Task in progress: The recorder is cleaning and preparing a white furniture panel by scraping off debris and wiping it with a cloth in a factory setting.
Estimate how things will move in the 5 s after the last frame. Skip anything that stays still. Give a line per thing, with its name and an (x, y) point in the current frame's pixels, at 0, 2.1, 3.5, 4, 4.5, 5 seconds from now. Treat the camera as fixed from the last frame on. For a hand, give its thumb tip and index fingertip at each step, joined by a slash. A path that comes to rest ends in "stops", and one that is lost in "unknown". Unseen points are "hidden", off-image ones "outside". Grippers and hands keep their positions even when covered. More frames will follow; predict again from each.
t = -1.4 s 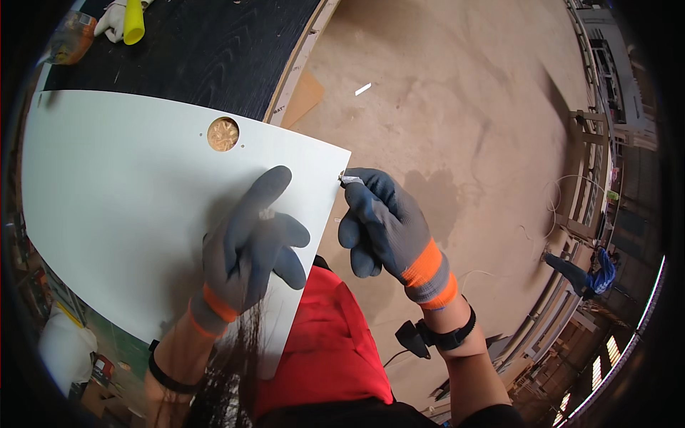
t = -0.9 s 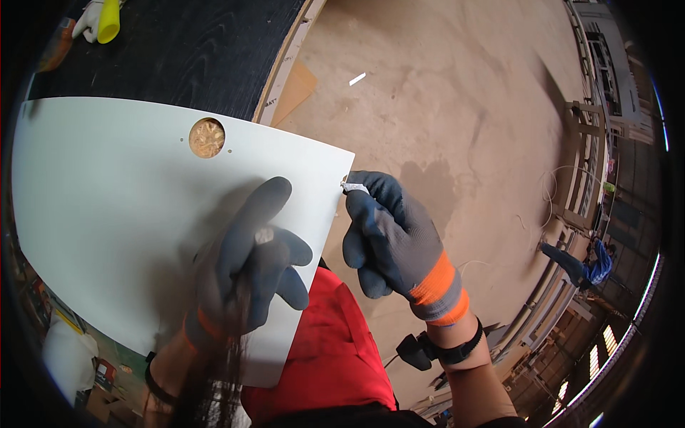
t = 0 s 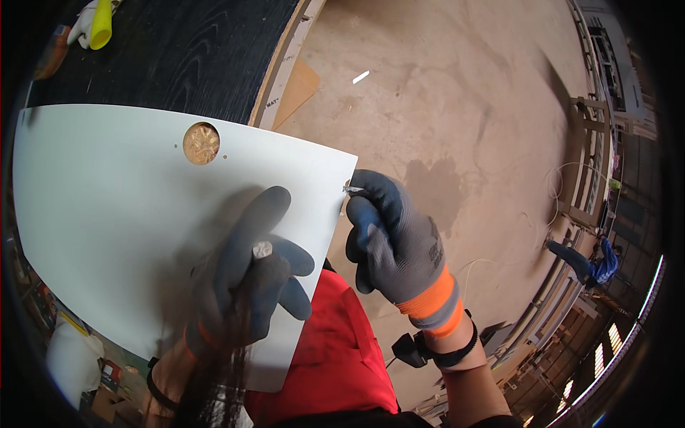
small scraper blade wrapped in white tape: (355, 190) (354, 278) (357, 187) stops
white wax filler stick: (262, 249) (330, 272) (234, 235) (238, 243) stops
left hand: (262, 259)/(273, 192) (341, 291)/(347, 229) (240, 236)/(251, 197) (250, 247)/(254, 197) stops
right hand: (364, 212)/(351, 187) (372, 303)/(367, 263) (369, 195)/(345, 197) (372, 195)/(350, 199) stops

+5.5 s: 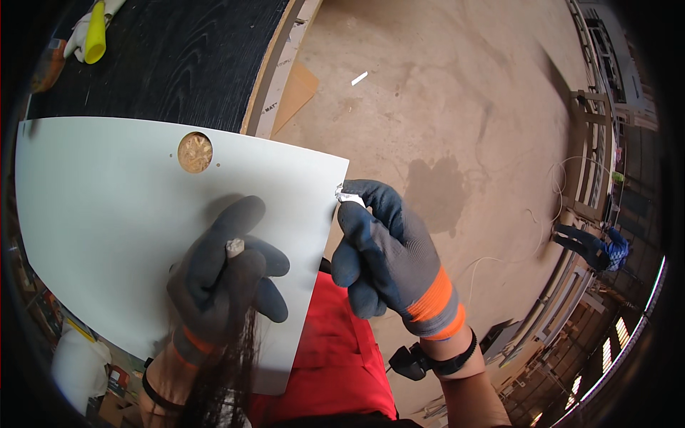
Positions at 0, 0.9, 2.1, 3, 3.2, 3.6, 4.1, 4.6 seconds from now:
right hand: (361, 205)/(339, 204) (359, 201)/(342, 190) (358, 207)/(338, 204) (357, 207)/(340, 204) (366, 215)/(343, 203) (362, 213)/(347, 201) (369, 210)/(341, 203) (365, 214)/(341, 199)

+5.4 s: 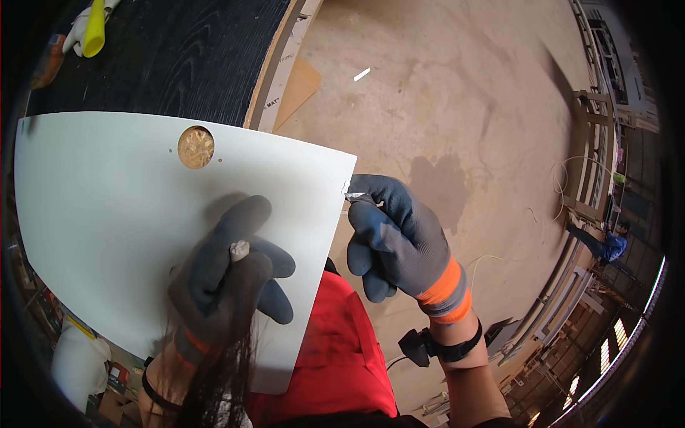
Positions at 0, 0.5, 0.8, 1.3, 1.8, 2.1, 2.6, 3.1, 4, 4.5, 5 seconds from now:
right hand: (375, 217)/(347, 194) (376, 215)/(345, 200) (370, 213)/(354, 187) (375, 191)/(351, 202) (377, 191)/(352, 211) (375, 195)/(349, 211) (374, 208)/(346, 207) (380, 211)/(351, 203) (371, 217)/(352, 190) (369, 226)/(351, 196) (372, 222)/(352, 196)

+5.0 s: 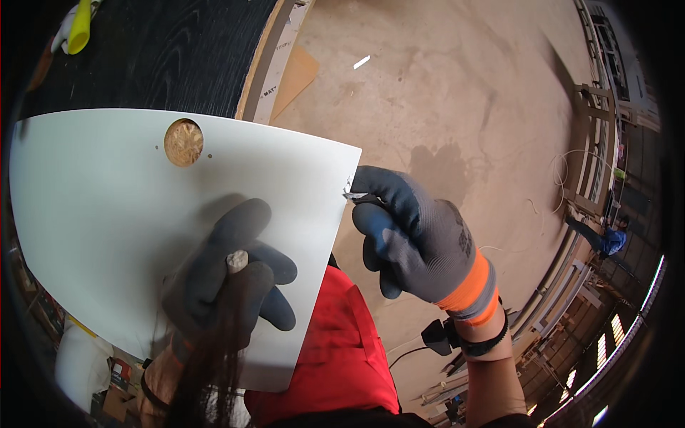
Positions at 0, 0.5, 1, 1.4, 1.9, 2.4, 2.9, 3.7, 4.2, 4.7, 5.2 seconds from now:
small scraper blade wrapped in white tape: (356, 196) (364, 186) (359, 192) (361, 185) (357, 182) (367, 184) (367, 180) (372, 192) (358, 184) (361, 179) (358, 192)
right hand: (375, 220)/(353, 190) (395, 207)/(360, 190) (370, 220)/(348, 203) (378, 214)/(354, 191) (375, 208)/(352, 189) (386, 206)/(355, 187) (381, 190)/(357, 198) (383, 213)/(357, 190) (371, 199)/(353, 186) (379, 204)/(352, 187) (369, 210)/(350, 188)

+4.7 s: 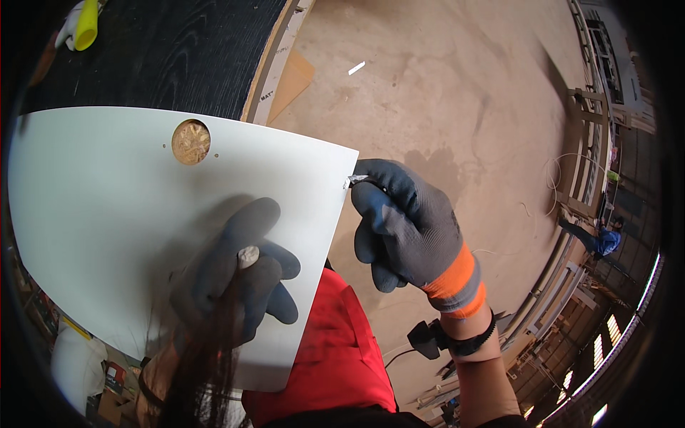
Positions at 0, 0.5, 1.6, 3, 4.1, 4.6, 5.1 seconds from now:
right hand: (376, 202)/(350, 186) (367, 206)/(349, 187) (375, 186)/(352, 199) (374, 191)/(348, 201) (378, 207)/(352, 186) (381, 203)/(355, 184) (389, 201)/(354, 183)

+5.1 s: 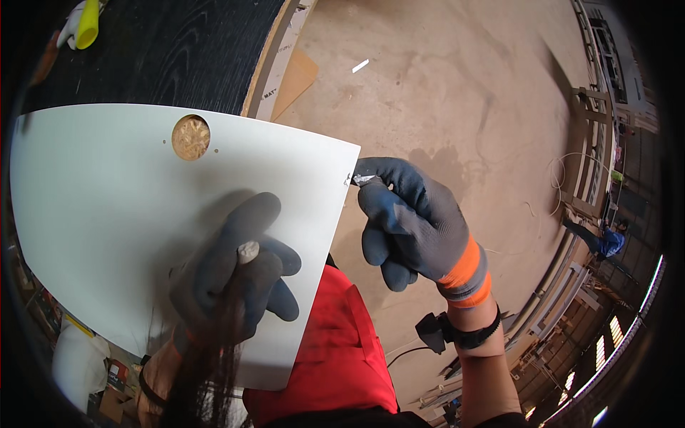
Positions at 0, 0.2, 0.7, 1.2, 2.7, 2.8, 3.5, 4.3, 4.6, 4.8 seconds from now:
right hand: (390, 198)/(354, 181) (379, 193)/(350, 190) (387, 190)/(353, 194) (364, 194)/(345, 188) (377, 206)/(357, 180) (375, 205)/(356, 181) (380, 200)/(350, 182) (378, 194)/(354, 185) (377, 196)/(349, 193) (369, 197)/(348, 191)

